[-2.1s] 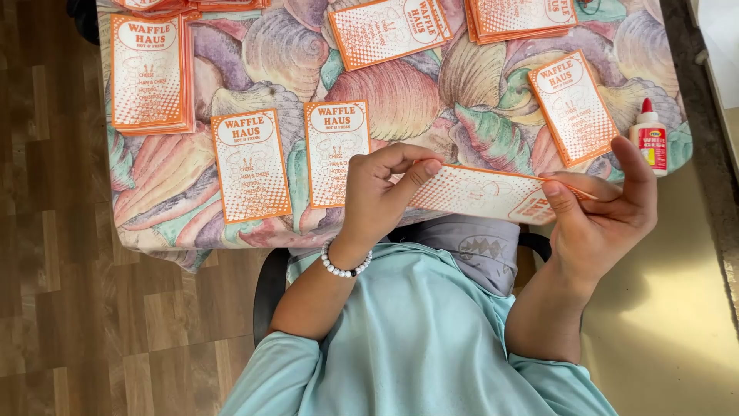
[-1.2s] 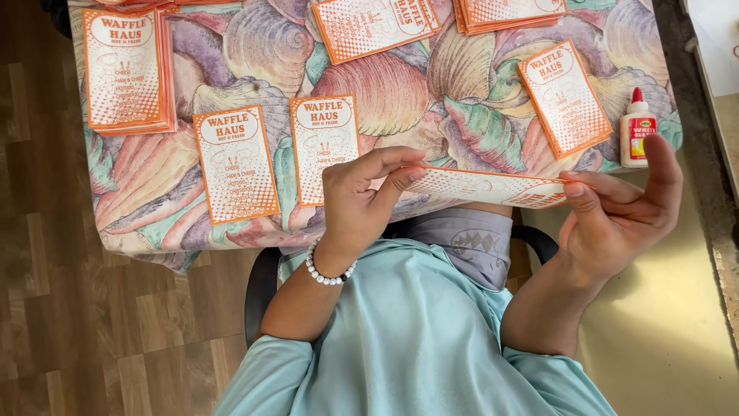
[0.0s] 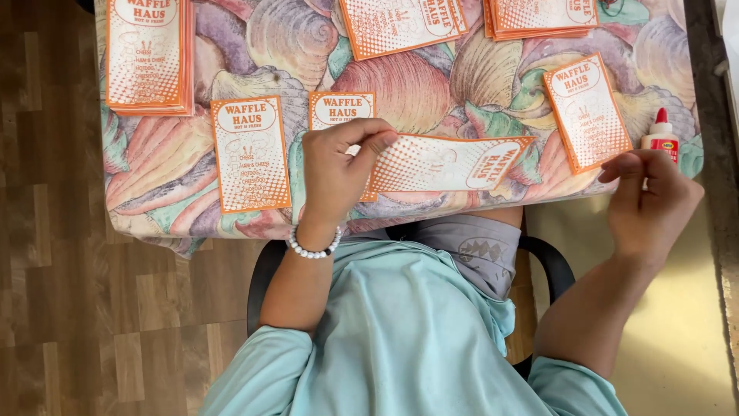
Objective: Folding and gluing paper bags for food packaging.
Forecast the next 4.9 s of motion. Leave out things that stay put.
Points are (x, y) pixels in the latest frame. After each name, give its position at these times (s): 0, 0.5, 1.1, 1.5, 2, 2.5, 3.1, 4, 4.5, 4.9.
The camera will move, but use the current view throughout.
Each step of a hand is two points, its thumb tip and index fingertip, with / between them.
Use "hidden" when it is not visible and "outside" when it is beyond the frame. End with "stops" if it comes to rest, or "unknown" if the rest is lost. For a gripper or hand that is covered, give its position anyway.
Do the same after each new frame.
orange and white Waffle Haus paper bag: (445, 164) (451, 158) (439, 157) (462, 98) (498, 140) (582, 99) (590, 109) stops
orange and white Waffle Haus paper bag: (342, 116) (342, 116) (342, 116) (342, 116) (342, 116) (342, 116) (347, 141) (482, 137) (454, 114) (456, 119)
white glue bottle with red cap: (661, 143) (661, 143) (661, 143) (661, 143) (661, 143) (661, 143) (663, 148) (581, 139) (506, 136) (523, 122)
left hand: (394, 129)/(394, 133) (399, 122)/(400, 128) (415, 130)/(413, 134) (371, 121)/(376, 119) (433, 147)/(435, 143) (334, 224)/(337, 177) (352, 198)/(350, 179) (465, 158)/(455, 157) (418, 157)/(389, 128) (420, 206)/(419, 161)
right hand: (630, 145)/(606, 172) (487, 127)/(494, 124) (456, 133)/(460, 133) (530, 186)/(538, 191) (509, 147)/(535, 126) (577, 109)/(584, 103) (646, 169)/(679, 134) (590, 157)/(592, 145) (510, 151)/(526, 151) (511, 133)/(538, 130)

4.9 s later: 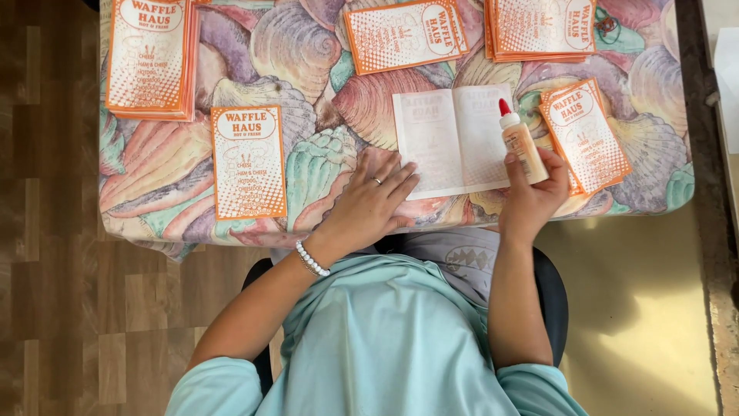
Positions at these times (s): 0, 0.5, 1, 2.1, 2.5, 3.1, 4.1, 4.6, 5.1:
white glue bottle with red cap: (523, 148) (517, 179) (444, 187) (463, 199) (447, 193) (456, 186) (547, 178) (591, 184) (436, 180)
left hand: (417, 224)/(419, 178) (399, 227)/(411, 195) (400, 238)/(406, 207) (392, 252)/(406, 207) (393, 252)/(409, 206) (391, 250)/(409, 202) (388, 252)/(403, 202) (384, 247)/(403, 204) (377, 223)/(402, 202)
right hand: (510, 155)/(537, 154) (515, 180)/(535, 179) (449, 190)/(465, 175) (469, 203)/(495, 188) (454, 192)/(474, 178) (468, 184)/(477, 179) (564, 174)/(576, 174) (600, 177)/(615, 178) (454, 180)/(468, 176)

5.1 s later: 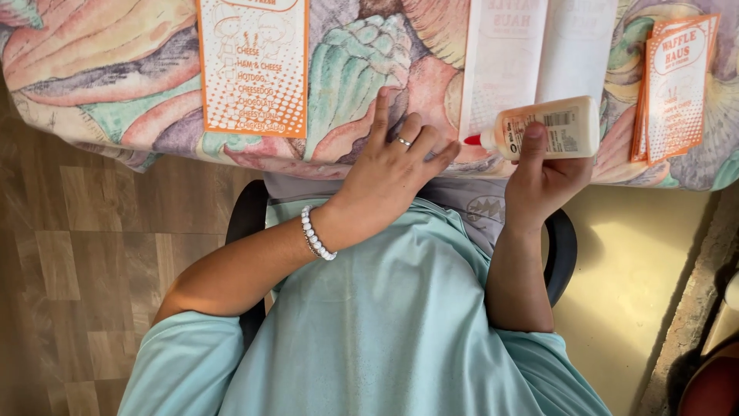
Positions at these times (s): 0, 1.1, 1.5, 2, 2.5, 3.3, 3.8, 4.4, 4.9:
orange and white Waffle Haus paper bag: (537, 67) (537, 67) (537, 67) (537, 67) (537, 67) (537, 67) (537, 67) (527, 79) (538, 72)
white glue bottle with red cap: (543, 129) (538, 8) outside outside (630, 101) (560, 121) (554, 113) outside outside
left hand: (419, 164)/(456, 142) (421, 161)/(448, 138) (422, 167)/(447, 140) (418, 165)/(446, 146) (438, 187)/(469, 145) (442, 147)/(423, 154) (442, 149)/(424, 155) (531, 45)/outside (523, 19)/outside
right hand: (537, 126)/(552, 123) (540, 6)/(550, 27) outside/(558, 3) outside (635, 102)/(635, 101) (523, 130)/(543, 113) (518, 119)/(540, 104) outside (737, 164)/(736, 192)

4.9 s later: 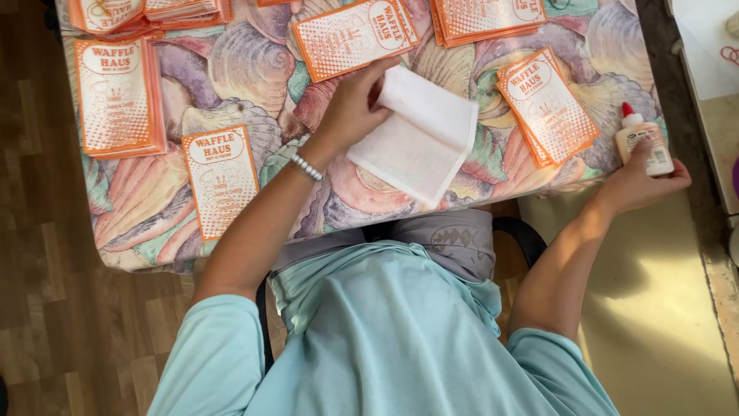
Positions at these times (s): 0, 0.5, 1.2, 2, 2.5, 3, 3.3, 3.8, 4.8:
orange and white Waffle Haus paper bag: (416, 135) (394, 164) (401, 171) (436, 167) (423, 199) (424, 194) (423, 203) (411, 199) (419, 164)
white glue bottle with red cap: (642, 144) (630, 136) (629, 145) stops
left hand: (386, 110)/(400, 63) (325, 161)/(360, 119) (376, 171)/(381, 123) (393, 198)/(373, 140) (395, 181)/(393, 172) (415, 190)/(412, 182) (413, 195)/(412, 190) (333, 171)/(338, 164) (317, 171)/(341, 140)
right hand: (651, 140)/(667, 163) (649, 144)/(672, 152) (649, 176)/(692, 191) (458, 171)/(507, 120) (454, 180)/(497, 134) (430, 201)/(488, 137) (437, 192)/(490, 140) (432, 183)/(485, 131) (452, 156)/(490, 117)

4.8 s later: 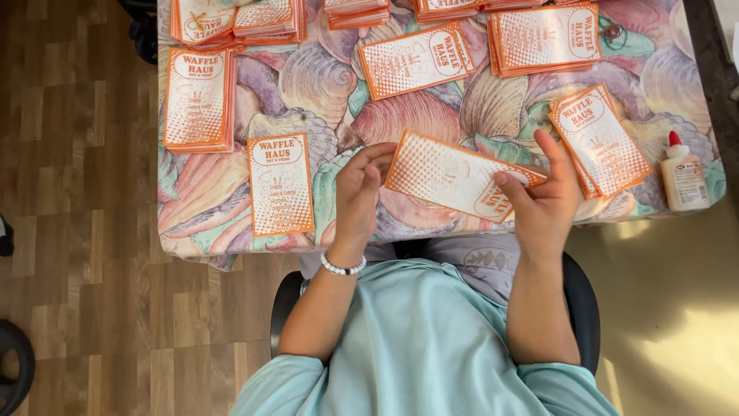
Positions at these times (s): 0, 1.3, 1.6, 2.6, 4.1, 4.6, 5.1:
orange and white Waffle Haus paper bag: (464, 177) (479, 208) (486, 206) (474, 198) (435, 172) (462, 143) (412, 143)
left hand: (375, 170)/(395, 146) (422, 178)/(421, 176) (413, 174)/(415, 176) (433, 184)/(434, 188) (351, 152)/(351, 149) (392, 144)/(396, 146) (359, 155)/(362, 152)
right hand: (499, 171)/(540, 137) (542, 190)/(610, 149) (564, 190)/(630, 151) (480, 210)/(502, 162) (666, 150)/(701, 128) (504, 160)/(500, 169) (510, 188)/(500, 171)

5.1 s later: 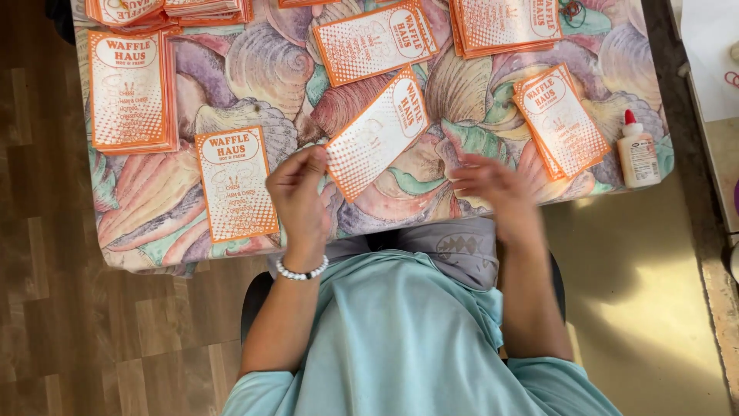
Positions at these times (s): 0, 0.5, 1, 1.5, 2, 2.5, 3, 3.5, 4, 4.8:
orange and white Waffle Haus paper bag: (376, 133) (530, 120) (554, 106) stops
orange and white Waffle Haus paper bag: (237, 184) (237, 184) (252, 193) (397, 147) (450, 148) (441, 133) (434, 137) stops
white glue bottle with red cap: (637, 155) (637, 155) (637, 155) (637, 148) (558, 150) (491, 122) (485, 166) (383, 190) (418, 203) (368, 197)
left hand: (320, 150)/(323, 146) (351, 187)/(318, 144) (255, 241)/(269, 232) (367, 193)/(373, 197) (426, 153)/(419, 165) (406, 212)/(392, 178) (393, 236)/(390, 199) (388, 242)/(390, 204) (373, 253)/(389, 212) (369, 233)/(390, 211)
right hand: (479, 175)/(468, 157) (529, 146)/(548, 146) (537, 129)/(566, 110) (617, 161)/(656, 141) (564, 159)/(541, 141) (480, 133)/(505, 121) (537, 158)/(563, 143) (431, 190)/(450, 168) (463, 203)/(489, 186) (426, 196)/(445, 175)

